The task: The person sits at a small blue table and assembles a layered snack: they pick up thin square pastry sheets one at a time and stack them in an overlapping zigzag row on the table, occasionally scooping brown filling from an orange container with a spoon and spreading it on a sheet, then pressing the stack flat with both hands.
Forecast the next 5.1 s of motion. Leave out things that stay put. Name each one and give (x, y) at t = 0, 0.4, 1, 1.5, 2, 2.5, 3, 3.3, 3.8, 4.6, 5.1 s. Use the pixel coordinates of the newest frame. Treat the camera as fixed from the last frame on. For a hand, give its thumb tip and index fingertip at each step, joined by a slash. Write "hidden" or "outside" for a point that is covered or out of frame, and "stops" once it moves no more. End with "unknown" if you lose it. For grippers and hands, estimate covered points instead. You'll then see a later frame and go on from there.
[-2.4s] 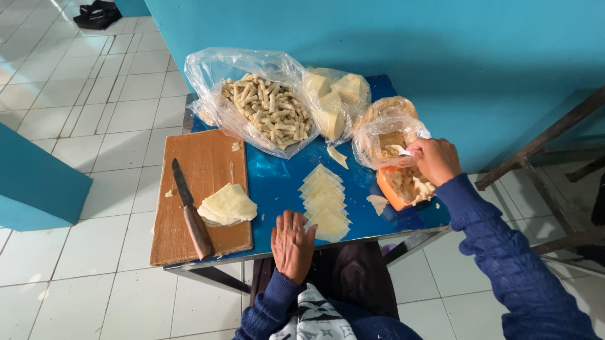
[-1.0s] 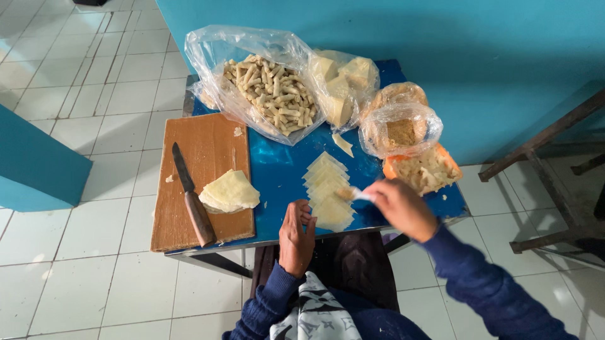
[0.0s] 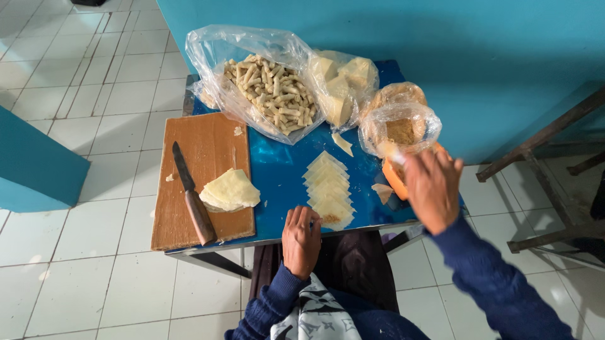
small white plastic spoon: (395, 155) (399, 142) stops
thin square pastry sheet: (334, 215) (334, 215) (333, 217) (331, 221) (331, 211) (330, 216) (333, 209) (329, 211) (332, 202) (297, 106) hidden
left hand: (318, 219)/(314, 220) (326, 220)/(321, 211) (332, 233)/(326, 213) (334, 236)/(327, 214) (325, 209)/(323, 209) (332, 216)/(327, 213) (328, 210)/(327, 208) (328, 214)/(327, 206) (328, 227)/(326, 212) (347, 239)/(348, 210) (315, 219)/(307, 211)
right hand: (410, 169)/(405, 160) (368, 191)/(363, 186) (351, 218)/(352, 211) (348, 225)/(340, 216) (342, 210)/(336, 204) (337, 219)/(339, 214) (336, 215)/(336, 204) (336, 212)/(335, 203) (352, 212)/(331, 193) (327, 113)/(325, 89) (381, 199)/(384, 197)

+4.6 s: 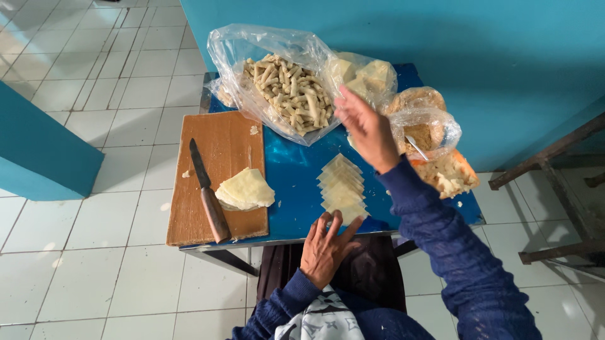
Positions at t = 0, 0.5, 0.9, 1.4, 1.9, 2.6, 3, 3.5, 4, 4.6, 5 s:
small white plastic spoon: (416, 147) (416, 147) (416, 147) (416, 147) (412, 142) (411, 139) (416, 142) (420, 147) (360, 210) (364, 207) (430, 137)
left hand: (357, 242)/(359, 213) (326, 221)/(318, 212) (325, 217)/(321, 218) (337, 216)/(325, 207) (333, 214)/(323, 205) (337, 222)/(323, 207) (330, 221)/(322, 210) (326, 217)/(320, 208) (328, 215)/(322, 206) (334, 212)/(329, 202) (340, 218)/(331, 204)
right hand: (343, 115)/(342, 91) (393, 204)/(396, 201) (351, 216)/(351, 213) (361, 246)/(344, 232) (414, 147)/(418, 141) (417, 139)/(414, 136) (425, 138)/(419, 138) (437, 155)/(433, 149) (376, 217)/(370, 209) (389, 217)/(375, 204) (439, 143)/(440, 133)

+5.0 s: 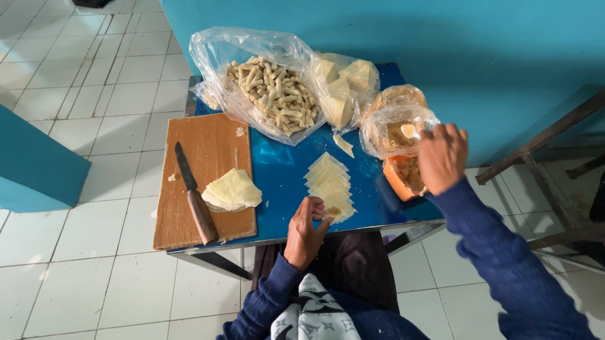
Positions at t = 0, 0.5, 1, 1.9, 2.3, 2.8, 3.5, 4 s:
thin square pastry sheet: (336, 210) (336, 210) (334, 213) (332, 210) (332, 211) (331, 204) (331, 206) (332, 198)
right hand: (424, 139)/(424, 130) (356, 212)/(361, 209) (352, 217)/(346, 208) (342, 215)/(334, 202) (340, 215)/(338, 206) (336, 208)/(336, 201) (346, 213)/(335, 199) (349, 205)/(331, 184)

